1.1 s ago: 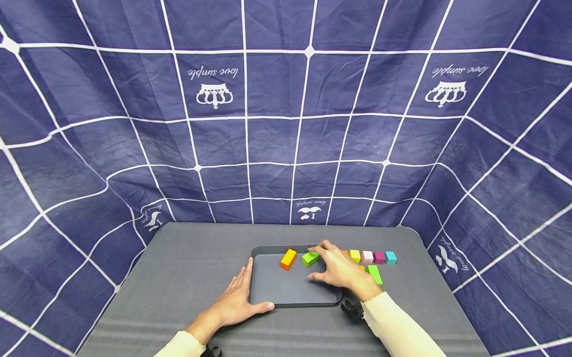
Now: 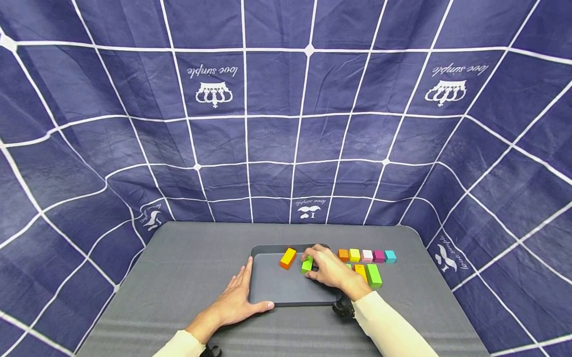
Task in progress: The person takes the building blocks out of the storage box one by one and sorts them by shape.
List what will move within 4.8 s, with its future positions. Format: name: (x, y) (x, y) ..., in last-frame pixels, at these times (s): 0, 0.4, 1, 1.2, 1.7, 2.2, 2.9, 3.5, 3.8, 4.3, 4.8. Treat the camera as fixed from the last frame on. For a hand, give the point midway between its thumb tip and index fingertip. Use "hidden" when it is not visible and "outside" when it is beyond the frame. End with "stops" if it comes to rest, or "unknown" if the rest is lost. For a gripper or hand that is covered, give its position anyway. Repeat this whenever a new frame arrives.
green rectangular block: (307, 264) (310, 267) (318, 262) (323, 263) (343, 259) (360, 256) (376, 260) (384, 264) (385, 267) (387, 270) (387, 272)
right hand: (302, 271) (305, 272) (314, 265) (319, 266) (340, 261) (359, 259) (374, 262) (382, 267) (383, 270) (384, 275) (385, 277)

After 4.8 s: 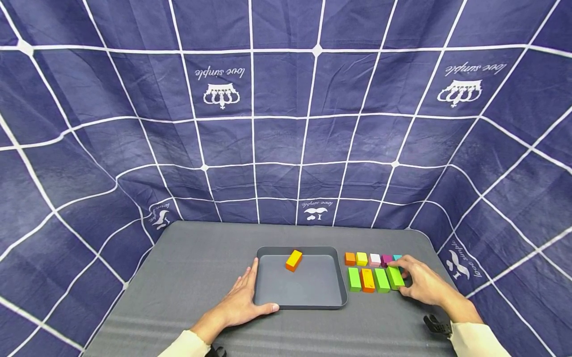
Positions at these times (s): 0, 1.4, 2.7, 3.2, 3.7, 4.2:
right hand: (394, 283) (389, 273) (317, 267) (302, 265) (293, 266) (288, 268)

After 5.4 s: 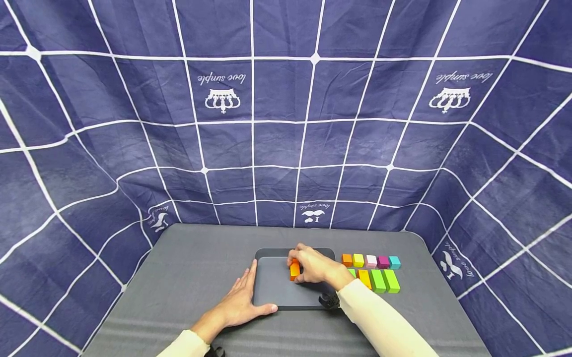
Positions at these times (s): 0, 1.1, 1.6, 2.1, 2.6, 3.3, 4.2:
orange rectangular block: (294, 269) (295, 269) (299, 267) (306, 265) (316, 266) (344, 264) (373, 266)
right hand: (289, 278) (290, 275) (293, 273) (301, 271) (312, 271) (340, 267) (370, 269)

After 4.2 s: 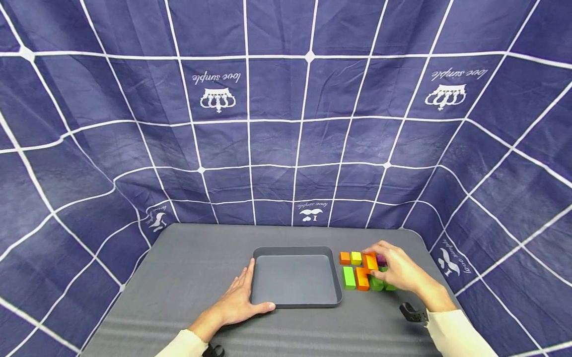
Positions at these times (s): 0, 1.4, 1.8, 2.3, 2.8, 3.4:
orange rectangular block: (370, 264) (401, 274) stops
right hand: (367, 267) (400, 280) (400, 283) (400, 286) (399, 286) (403, 274)

